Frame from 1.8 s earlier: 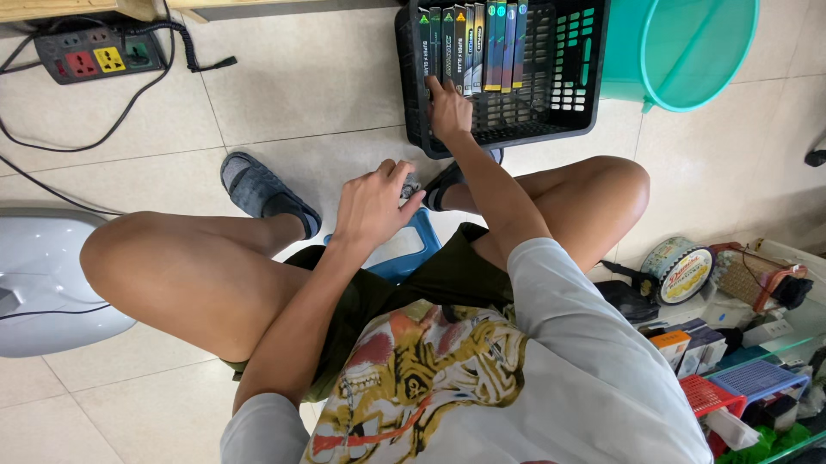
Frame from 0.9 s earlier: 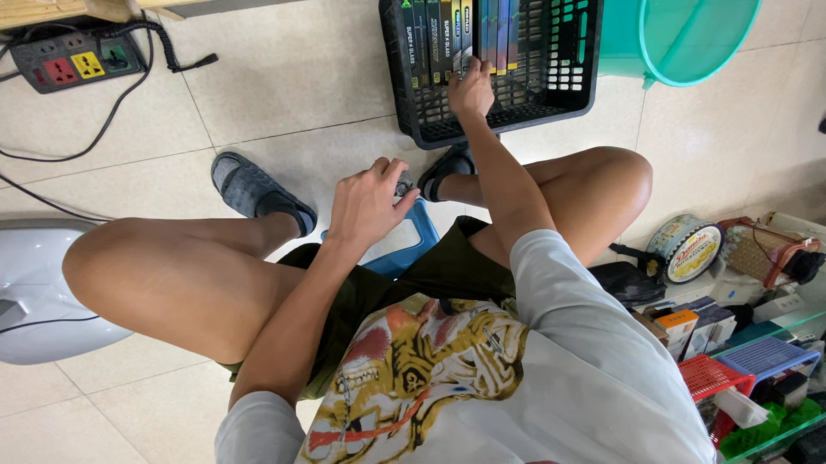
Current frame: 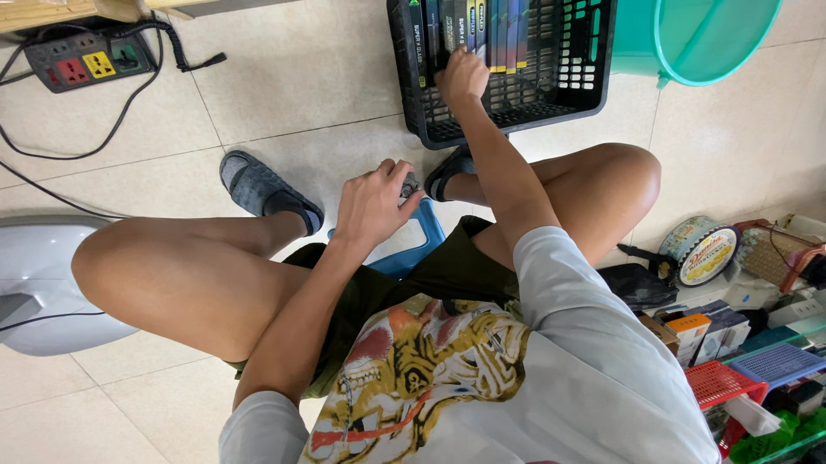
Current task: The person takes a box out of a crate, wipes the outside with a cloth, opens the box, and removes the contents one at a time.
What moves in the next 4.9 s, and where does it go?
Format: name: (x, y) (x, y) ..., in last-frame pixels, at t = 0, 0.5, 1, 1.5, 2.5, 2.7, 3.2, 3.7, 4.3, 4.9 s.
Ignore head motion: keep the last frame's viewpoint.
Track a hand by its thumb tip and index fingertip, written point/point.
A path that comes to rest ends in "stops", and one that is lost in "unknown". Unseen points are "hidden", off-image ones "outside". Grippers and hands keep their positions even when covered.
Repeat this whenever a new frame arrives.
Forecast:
anti-static screen protector box: (448, 28) (444, 32) (459, 28) (329, 147) (338, 157) (349, 147) (397, 269) (389, 252) (344, 164) (312, 187)
gray cloth: (408, 187) (409, 189) (391, 161) (403, 149) (436, 118) (475, 101) (458, 181) (459, 163) (398, 98) (440, 166)
left hand: (420, 191)/(402, 176) (421, 193)/(405, 173) (403, 167)/(397, 140) (324, 184)/(335, 89) (356, 141)/(333, 111) (361, 138)/(332, 102) (402, 250)/(421, 198) (381, 236)/(398, 204) (317, 155)/(338, 97) (280, 166)/(301, 144)
right hand: (439, 74)/(465, 55) (439, 77)/(453, 69) (486, 37)/(500, 42) (396, 165)/(379, 157) (496, 94)/(479, 110) (521, 64)/(497, 88) (452, 191)/(417, 155) (461, 161)/(490, 99) (428, 119)/(422, 109) (490, 180)/(469, 144)

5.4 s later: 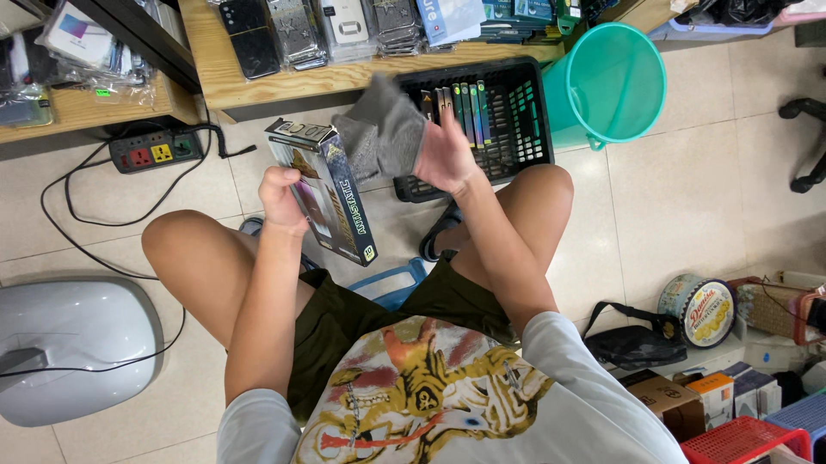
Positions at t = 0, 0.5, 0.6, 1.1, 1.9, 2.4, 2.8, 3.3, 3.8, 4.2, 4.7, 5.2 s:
anti-static screen protector box: (323, 191) (293, 158) (286, 156) (278, 142) (248, 136) (241, 137) (251, 138) (290, 147) (353, 164) (362, 174) (373, 189) (373, 182)
gray cloth: (382, 131) (385, 130) (389, 123) (386, 110) (383, 106) (374, 113) (381, 111) (386, 115) (396, 129) (367, 102) (351, 123) (358, 113)
left hand: (293, 176)/(320, 141) (267, 161)/(277, 152) (267, 152)/(260, 139) (271, 133)/(275, 129) (209, 129)/(207, 107) (197, 135)/(196, 102) (211, 129)/(220, 99) (259, 129)/(282, 118) (332, 146)/(350, 129) (343, 145)/(351, 139) (382, 163)/(385, 164) (373, 157)/(380, 155)
right hand: (450, 106)/(387, 112) (418, 110)/(416, 111) (440, 96)/(436, 101) (456, 87)/(465, 107) (489, 92)/(471, 87) (468, 89)/(473, 87) (468, 82)/(479, 86) (440, 96)/(443, 95) (384, 123)/(379, 114) (373, 135)/(371, 119) (362, 153)/(364, 131) (382, 146)/(392, 154)

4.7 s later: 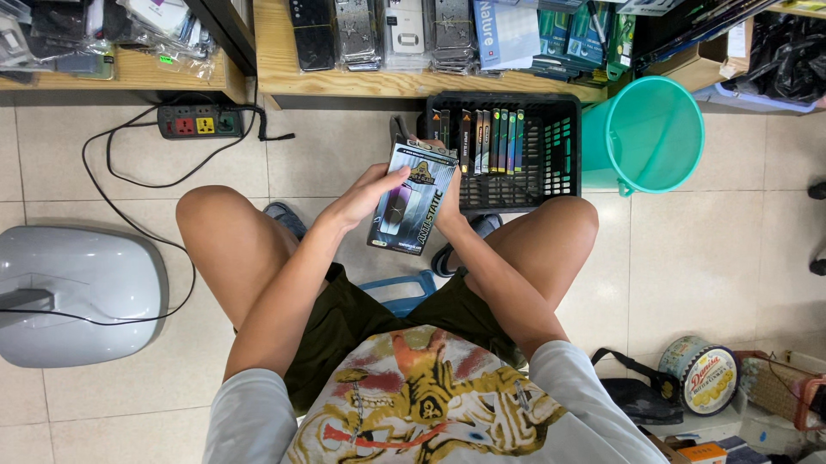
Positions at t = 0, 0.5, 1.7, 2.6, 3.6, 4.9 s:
anti-static screen protector box: (412, 196) (414, 189) (406, 183) (393, 183) (375, 156) (360, 162)
gray cloth: (401, 130) (409, 121) hidden (460, 143) (437, 131) (427, 160)
left hand: (428, 172)/(426, 174) (421, 165)/(425, 165) (402, 145)/(403, 152) (382, 156)/(404, 150) (363, 150)/(382, 108) (328, 130)/(351, 124)
right hand: (404, 160)/(410, 140) (422, 157)/(430, 166) (421, 166)/(429, 179) (489, 118)/(484, 111) (464, 129)/(466, 120) (438, 179)/(431, 154)

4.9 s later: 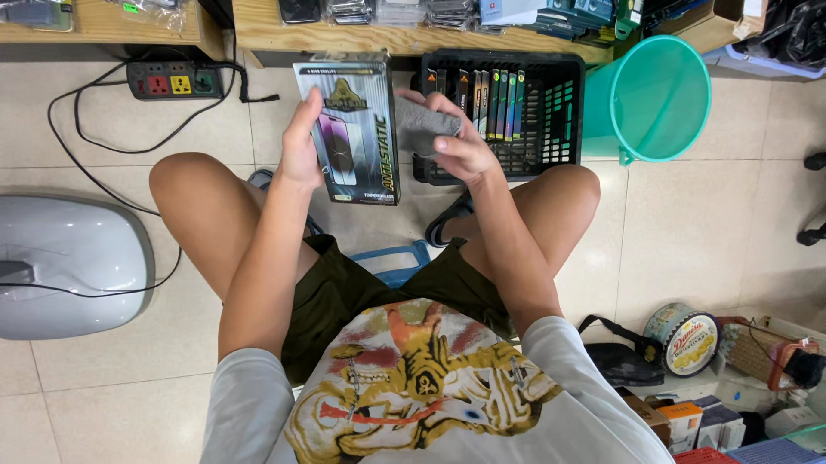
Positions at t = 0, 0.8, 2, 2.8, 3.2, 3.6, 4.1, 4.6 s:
anti-static screen protector box: (351, 129) (327, 93) (389, 168) (322, 83) (317, 94) (388, 146) (382, 125) (371, 105)
gray cloth: (423, 126) (449, 84) (376, 107) (418, 141) (392, 157) (434, 94) (438, 105) (408, 124)
left hand: (315, 92)/(340, 85) (272, 62)/(303, 20) (369, 89)/(416, 89) (268, 42)/(257, 30) (281, 48)/(274, 39) (390, 98)/(377, 72) (359, 75)/(358, 63) (358, 62)/(330, 29)
right hand: (436, 148)/(428, 120) (457, 102)/(487, 52) (382, 136)/(374, 69) (447, 184)/(449, 161) (393, 172)/(382, 117) (425, 114)/(427, 92) (477, 102)/(441, 77) (384, 148)/(397, 119)

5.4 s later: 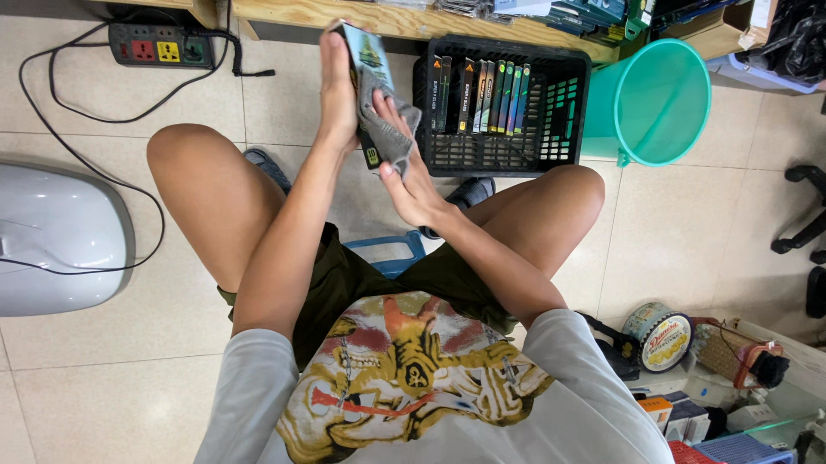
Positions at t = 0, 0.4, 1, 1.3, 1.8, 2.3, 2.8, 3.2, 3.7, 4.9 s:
anti-static screen protector box: (369, 90) (413, 157) (406, 131) (374, 100) (374, 105) (373, 105) (385, 101) (343, 86) (413, 159) (358, 90)
gray cloth: (388, 126) (437, 78) (488, 86) (441, 122) (439, 120) (442, 117) (449, 115) (401, 130) (465, 81) (446, 104)
left hand: (337, 41)/(350, 23) (410, 96)/(417, 88) (384, 81)/(413, 57) (323, 54)/(331, 17) (334, 39)/(342, 26) (320, 36)/(345, 35) (378, 77)/(345, 21) (305, 40)/(298, 23) (422, 115)/(419, 96) (374, 83)/(325, 65)
right hand: (384, 166)/(377, 102) (427, 104)/(443, 51) (523, 83)/(512, 68) (446, 108)/(456, 108) (413, 121)/(409, 104) (417, 122)/(416, 98) (433, 114)/(435, 102) (389, 152)/(387, 96) (467, 92)/(481, 50) (478, 90)/(476, 122)

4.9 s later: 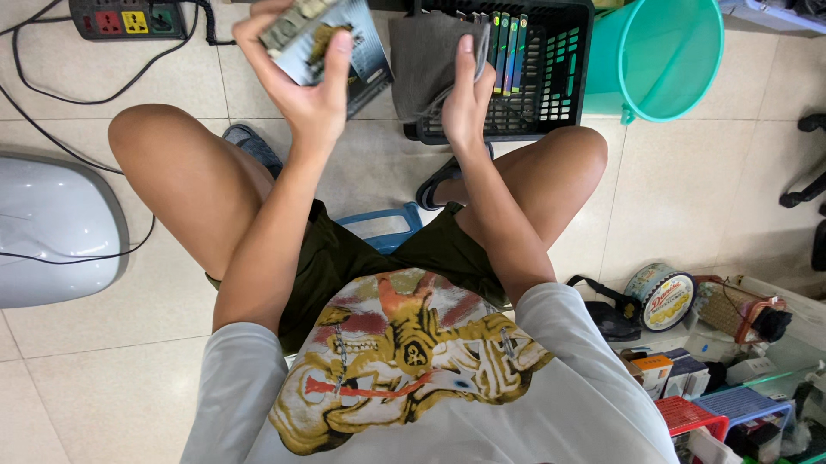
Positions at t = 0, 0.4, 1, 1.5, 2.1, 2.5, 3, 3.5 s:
anti-static screen protector box: (329, 49) (302, 42) (293, 23) (320, 40) (362, 54) (365, 39) (411, 100) (379, 73)
gray cloth: (432, 62) (390, 71) (341, 137) (462, 63) (418, 82) (366, 99) (474, 26) (416, 118)
left hand: (346, 40)/(290, 21) (261, 16)/(249, 19) outside/(220, 2) (220, 11)/outside (303, 5)/(367, 1) (323, 16)/(378, 15) (410, 66)/(435, 94) (350, 26)/(362, 15)
right hand: (467, 43)/(467, 80) (376, 75)/(395, 28) (345, 146)/(331, 146) (511, 81)/(506, 68) (407, 73)/(401, 67) (356, 142)/(335, 79) (466, 27)/outside (447, 145)/(390, 85)

